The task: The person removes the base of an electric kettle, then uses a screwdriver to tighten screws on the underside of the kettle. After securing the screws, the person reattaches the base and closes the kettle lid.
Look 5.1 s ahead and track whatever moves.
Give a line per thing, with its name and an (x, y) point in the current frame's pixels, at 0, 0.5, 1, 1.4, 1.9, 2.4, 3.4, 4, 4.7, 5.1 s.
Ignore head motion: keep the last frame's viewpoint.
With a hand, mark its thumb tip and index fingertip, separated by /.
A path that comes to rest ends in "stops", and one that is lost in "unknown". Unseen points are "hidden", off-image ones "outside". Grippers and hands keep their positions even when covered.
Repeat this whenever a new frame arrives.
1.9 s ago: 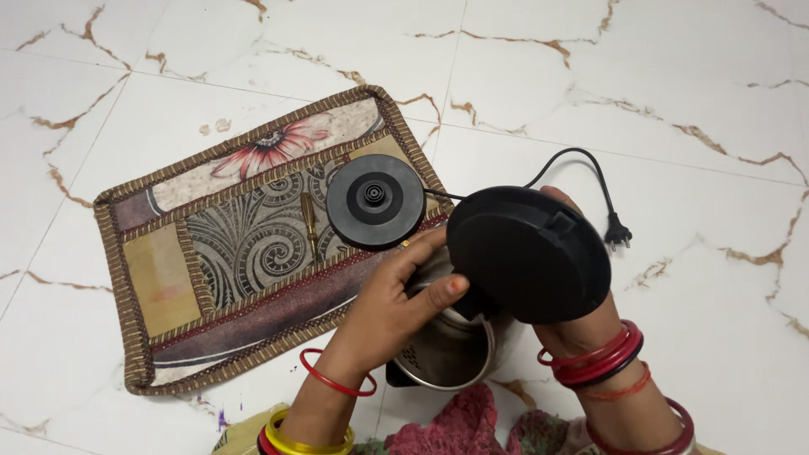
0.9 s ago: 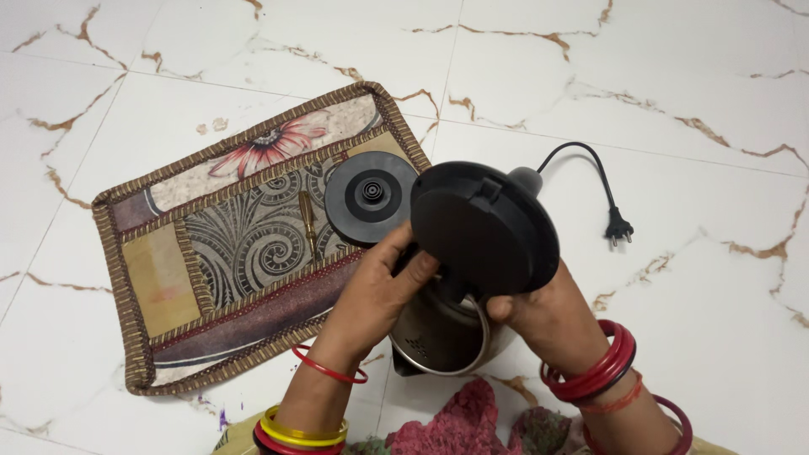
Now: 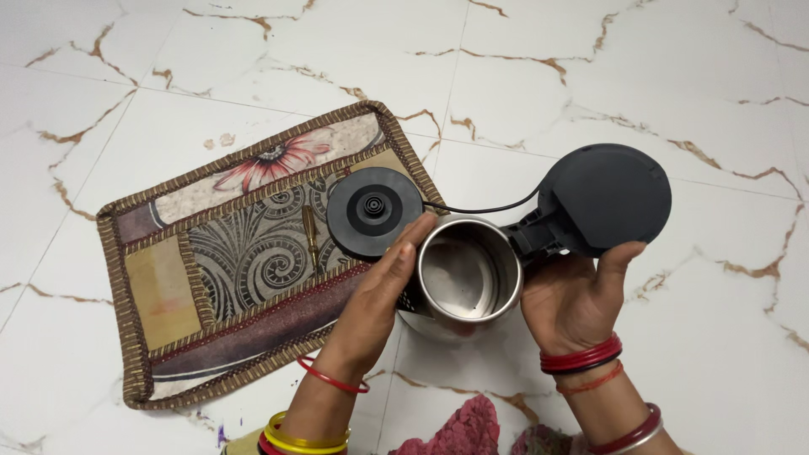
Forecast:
left hand: (406, 246)/(434, 221) (428, 263)/(425, 217) (421, 260)/(427, 221) (423, 258)/(428, 219) (404, 249)/(424, 219) (433, 260)/(430, 218) (464, 300)/(424, 212) (478, 329)/(440, 221) (483, 357)/(446, 218) (477, 351)/(447, 222)
right hand: (641, 241)/(555, 196) (599, 211)/(565, 214) (554, 245)/(572, 194) (520, 279)/(543, 206) (483, 326)/(477, 254) (474, 312)/(469, 243) (534, 262)/(542, 217) (534, 261)/(535, 222) (509, 298)/(515, 219) (520, 285)/(516, 225)

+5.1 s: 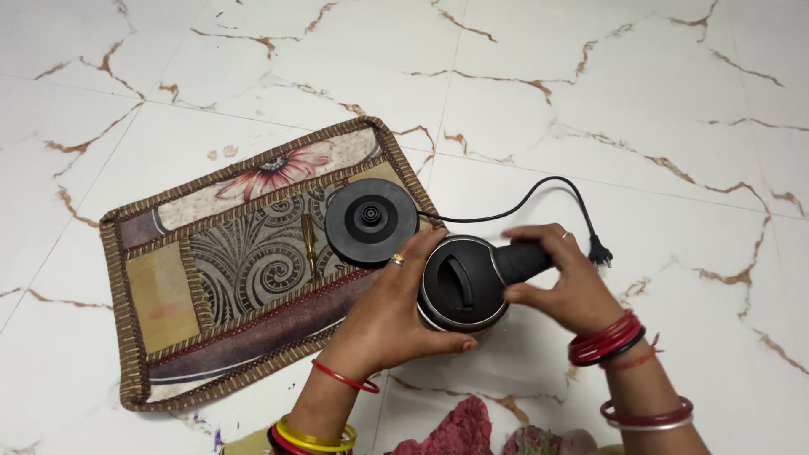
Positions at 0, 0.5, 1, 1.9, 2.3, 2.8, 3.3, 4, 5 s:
steel electric kettle with black lid and handle: (463, 288) (461, 293) (457, 296) (450, 296) (450, 307) (451, 321) (453, 318) (445, 313) (441, 308)
left hand: (472, 351)/(442, 229) (466, 356)/(441, 234) (434, 276)/(430, 229) (347, 235)/(373, 209) (353, 255)/(363, 231) (467, 306)/(408, 263) (461, 295)/(418, 256) (465, 300)/(422, 245) (411, 260)/(409, 242)
right hand: (511, 289)/(507, 233) (546, 254)/(522, 252) (553, 253)/(521, 255) (553, 266)/(524, 256) (526, 332)/(520, 300) (496, 371)/(503, 324) (486, 354)/(498, 325) (480, 356)/(488, 327) (514, 334)/(487, 321)

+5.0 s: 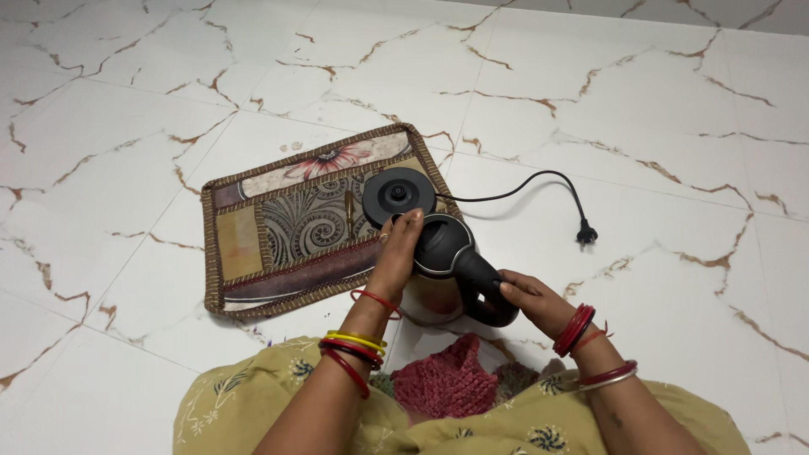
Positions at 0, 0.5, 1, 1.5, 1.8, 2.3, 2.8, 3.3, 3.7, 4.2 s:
left hand: (418, 215)/(421, 212) (397, 210)/(421, 210) (413, 212)/(420, 209) (430, 222)/(420, 210) (426, 221)/(419, 209) stops
right hand: (501, 287)/(483, 284) (509, 275)/(488, 288) (504, 282)/(486, 283) (510, 265)/(481, 284) (497, 272)/(481, 288) (497, 287)/(477, 284) (497, 277)/(482, 287) (488, 281)/(489, 268) (499, 276)/(488, 260) (488, 299)/(500, 277)

